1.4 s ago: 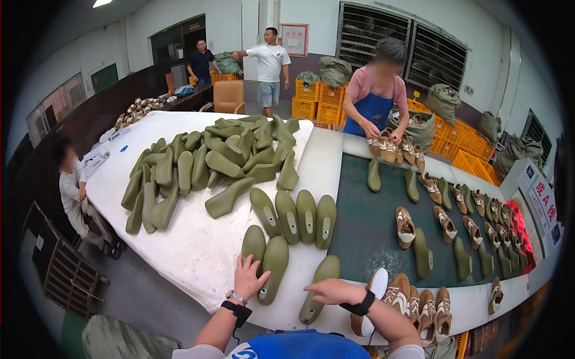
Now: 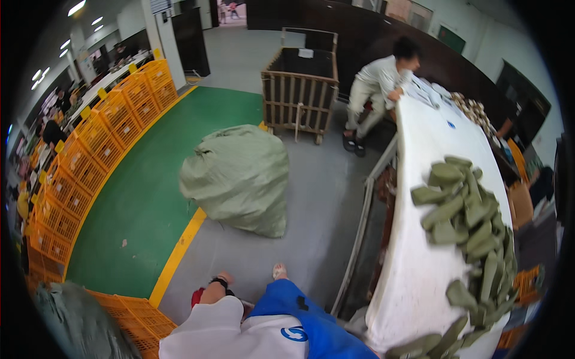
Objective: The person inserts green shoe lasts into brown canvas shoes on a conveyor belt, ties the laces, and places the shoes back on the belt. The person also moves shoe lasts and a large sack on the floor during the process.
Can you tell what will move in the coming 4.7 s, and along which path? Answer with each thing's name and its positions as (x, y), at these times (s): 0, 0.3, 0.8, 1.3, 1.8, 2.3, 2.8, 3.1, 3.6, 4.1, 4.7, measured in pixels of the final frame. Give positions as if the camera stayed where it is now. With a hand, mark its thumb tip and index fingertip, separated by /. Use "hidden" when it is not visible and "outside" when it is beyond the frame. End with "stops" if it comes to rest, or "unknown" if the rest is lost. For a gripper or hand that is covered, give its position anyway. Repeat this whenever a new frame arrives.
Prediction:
large green woven sack: (238, 180) (238, 180) (238, 180) (230, 169) (235, 164) (190, 162) (104, 239) (115, 281) (142, 296) (153, 312) hidden
left hand: (230, 278)/(227, 278) (256, 223)/(255, 218) (232, 310)/(233, 309) (242, 226)/(232, 230) (242, 199)/(243, 199) (191, 181)/(190, 175) (105, 309)/(99, 303) (154, 340)/(152, 341) (298, 301)/(298, 303) (333, 311)/(333, 318) (388, 321)/(395, 326)
right hand: (344, 346)/(343, 333) (324, 259)/(317, 247) (227, 141)/(227, 124) (225, 171)/(228, 171) (257, 161)/(262, 161) (204, 143)/(193, 150) (128, 235)/(122, 245) (136, 298)/(135, 299) (174, 320)/(175, 316) (194, 338)/(191, 343) outside

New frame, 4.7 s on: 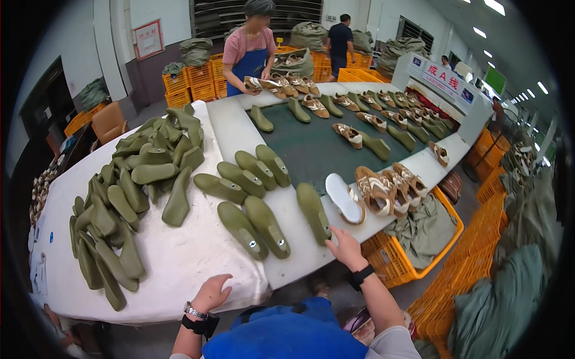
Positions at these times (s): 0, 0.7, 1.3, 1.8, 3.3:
green shoe last: (314, 213) (314, 213) (329, 183) (341, 152) (351, 138)
brown canvas shoe with white stripes: (373, 190) (373, 190) (373, 190) (373, 190) (359, 175)
left hand: (230, 289)/(230, 277) (240, 244)/(220, 239) (239, 248)/(221, 243) (239, 253)/(221, 246) (243, 225)/(228, 213)
right hand: (328, 243)/(331, 228) (320, 239)/(310, 229) (348, 175)/(352, 176) (354, 168)/(353, 169) (369, 187)/(373, 183)

